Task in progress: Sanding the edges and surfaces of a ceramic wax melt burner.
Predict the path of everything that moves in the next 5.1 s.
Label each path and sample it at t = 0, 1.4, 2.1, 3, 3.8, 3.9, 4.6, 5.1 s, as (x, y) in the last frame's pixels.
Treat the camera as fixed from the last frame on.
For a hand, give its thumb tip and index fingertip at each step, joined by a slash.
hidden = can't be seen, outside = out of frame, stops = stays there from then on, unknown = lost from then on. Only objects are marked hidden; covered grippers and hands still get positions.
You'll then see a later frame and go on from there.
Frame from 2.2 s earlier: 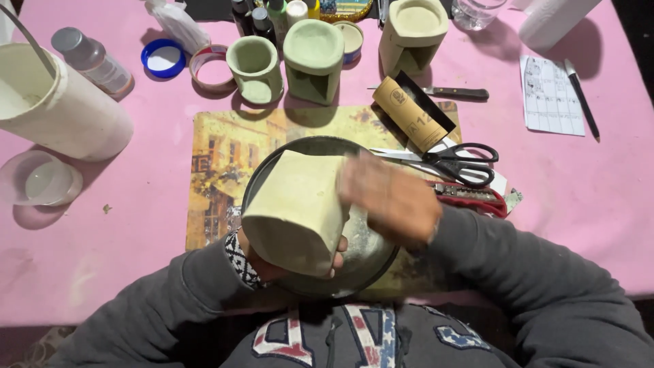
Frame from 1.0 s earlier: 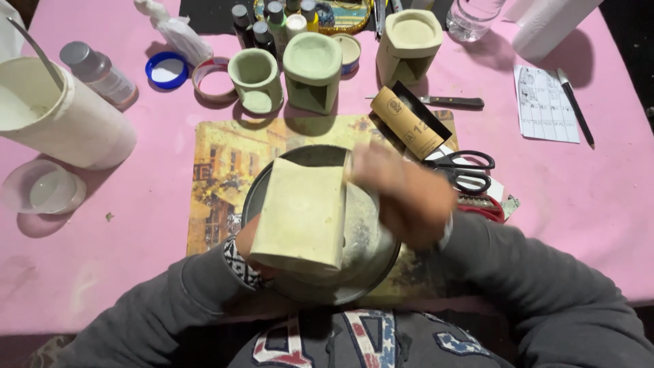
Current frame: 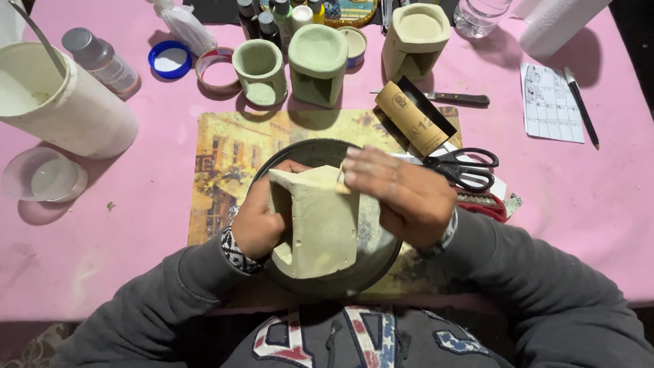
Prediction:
pale square ceramic wax melt burner: (314, 220) (307, 202) (313, 203) (311, 191) (309, 179) (310, 183) (309, 182) (312, 189)
small piece of sandpaper: (342, 182) (317, 218) hidden hidden (333, 164) (314, 194) (306, 220) hidden
left hand: (301, 213)/(315, 181) (296, 207)/(311, 186) (308, 212)/(316, 207) (294, 207)/(306, 202) (298, 186)/(309, 172) (297, 189)/(305, 174) (301, 190)/(309, 178) (302, 197)/(310, 183)
right hand: (389, 185)/(351, 173) (367, 224)/(325, 214) (352, 231)/(332, 222) (356, 212)/(332, 204) (371, 163)/(341, 157) (350, 193)/(321, 190) (349, 212)/(316, 210) (345, 220)/(315, 209)

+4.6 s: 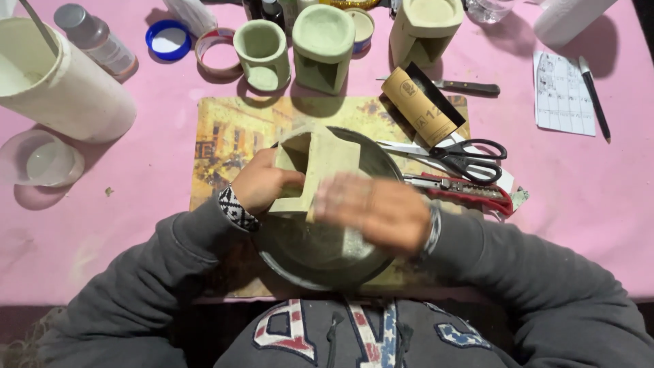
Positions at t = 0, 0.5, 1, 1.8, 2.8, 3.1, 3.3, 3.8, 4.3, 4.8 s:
pale square ceramic wax melt burner: (314, 173) (316, 180) (321, 189) (319, 178) (318, 175) (309, 171) (310, 172) stops
small piece of sandpaper: (312, 213) hidden hidden (365, 124) (347, 178) (342, 196) (342, 187) (342, 205) (341, 224) (356, 148)
left hand: (305, 180)/(313, 168) (306, 188)/(314, 174) (309, 194)/(318, 175) (303, 188)/(311, 180) (311, 236)/(307, 133) (301, 227)/(301, 133) (300, 225)/(305, 134) (298, 224)/(307, 138) (306, 231)/(306, 140) (301, 225)/(302, 136)
right hand: (356, 206)/(322, 203) (352, 214)/(321, 202) (379, 161)/(346, 140) (381, 130)/(371, 116) (410, 160)/(389, 128) (390, 199)/(351, 194) (400, 188)/(354, 177) (405, 165)/(368, 145) (387, 221)/(354, 218) (403, 173)/(367, 147)

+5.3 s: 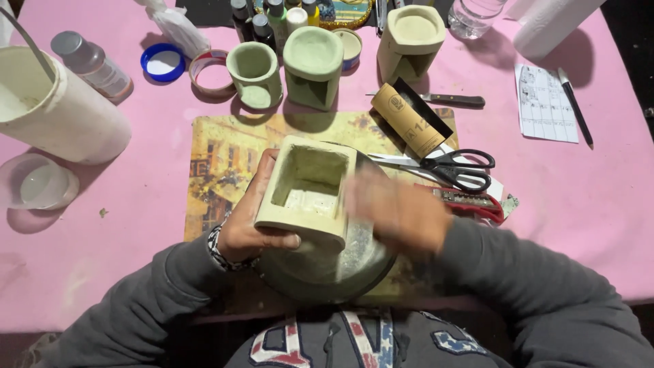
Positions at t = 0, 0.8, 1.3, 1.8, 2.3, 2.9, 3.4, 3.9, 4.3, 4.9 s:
pale square ceramic wax melt burner: (307, 192) (303, 196) (307, 202) (302, 196) (290, 201) (295, 205) (302, 187) (297, 179) (281, 184) (277, 177)
small piece of sandpaper: hidden hidden hidden (358, 138) (352, 178) (349, 186) (353, 189) (356, 198) (345, 209) (326, 200)
left hand: (299, 243)/(296, 158) (293, 246)/(292, 154) (293, 247)/(296, 158) (283, 253)/(303, 153) (255, 221)/(297, 161) (270, 176)/(281, 174) (298, 234)/(285, 155) (312, 212)/(269, 149) (252, 174)/(282, 158) (267, 197)/(276, 148)
right hand: (381, 218)/(346, 207) (380, 205)/(350, 181) (372, 213)/(348, 209) (386, 158)/(369, 144) (361, 171)/(337, 177) (358, 176)/(327, 187) (359, 183)/(332, 191) (359, 192)/(339, 198) (353, 200)/(348, 206) (374, 207)/(331, 202)

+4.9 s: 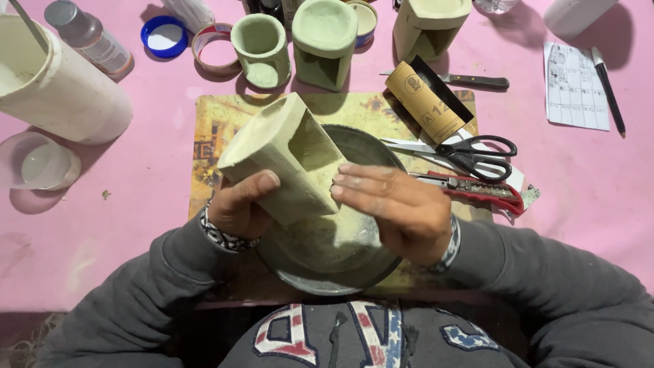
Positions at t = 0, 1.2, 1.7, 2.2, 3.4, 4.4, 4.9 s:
small piece of sandpaper: (335, 186) hidden (333, 201) hidden hidden (332, 218) (350, 170)
left hand: (271, 181)/(283, 129) (261, 194)/(282, 136) (255, 195)/(274, 136) (250, 189)/(278, 130) (246, 192)/(277, 135) (258, 197)/(273, 142) (252, 206)/(273, 151)
right hand: (387, 195)/(341, 188) (392, 196)/(344, 184) (387, 214)/(342, 206) (386, 177)/(348, 162) (386, 210)/(343, 189) (387, 219)/(343, 214) (391, 203)/(349, 178)

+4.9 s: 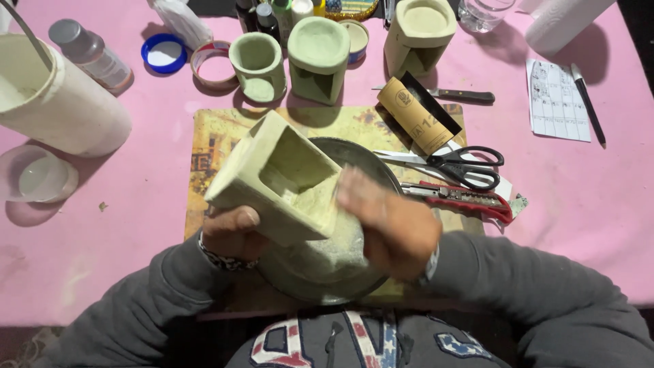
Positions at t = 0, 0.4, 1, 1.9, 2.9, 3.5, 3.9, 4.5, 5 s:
pale square ceramic wax melt burner: (275, 179) (276, 176) (278, 182) (284, 192) (298, 203) (299, 204) (292, 195) (295, 198) (278, 185)
small piece of sandpaper: (345, 182) (357, 148) (331, 208) hidden hidden hidden hidden hidden (331, 212)
left hand: (250, 218)/(271, 165) (256, 223)/(273, 177) (284, 241)/(265, 143) (288, 251)/(277, 140) (302, 261)/(303, 150) (301, 259)/(294, 147) (297, 255)/(291, 147) (299, 257)/(300, 149) (275, 239)/(275, 137)
right hand: (384, 214)/(344, 190) (388, 160)/(366, 144) (376, 196)/(337, 198) (352, 218)/(326, 220) (356, 246)/(332, 240) (358, 246)/(348, 246) (363, 231)/(335, 234) (360, 233)/(331, 239) (358, 213)/(334, 214)

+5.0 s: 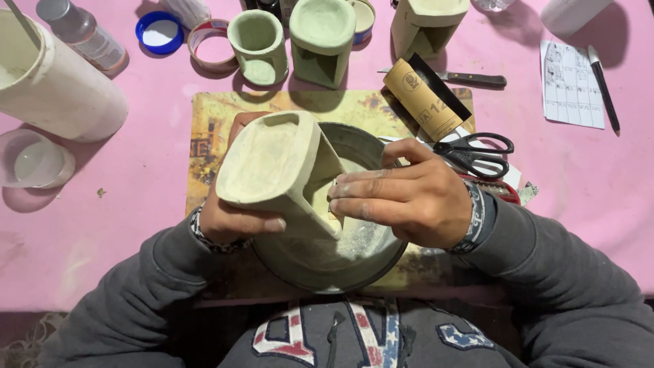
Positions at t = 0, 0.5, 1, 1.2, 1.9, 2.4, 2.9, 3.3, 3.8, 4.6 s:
pale square ceramic wax melt burner: (279, 172) (276, 167) (266, 158) (251, 148) (291, 212) (282, 222) (281, 217) (281, 216) (276, 220) (282, 225)
small piece of sandpaper: (334, 200) (321, 203) (319, 192) (338, 170) (345, 184) (349, 194) (343, 214) (337, 233) (343, 206) (387, 194)
left hand: (276, 228)/(276, 121) (266, 214)/(274, 118) (248, 190)/(257, 107) (228, 183)/(236, 106) (336, 255)/(240, 183) (343, 249)/(241, 211) (337, 249)/(237, 205) (321, 239)/(237, 216) (299, 242)/(228, 207) (302, 289)/(236, 185)
right hand: (363, 202)/(338, 203) (377, 214)/(330, 204) (368, 205)/(326, 194) (387, 175)/(346, 169) (389, 229)/(363, 201) (379, 227)/(359, 195) (376, 232)/(354, 198) (373, 270)/(347, 232) (382, 247)/(354, 207) (406, 201)/(395, 185)

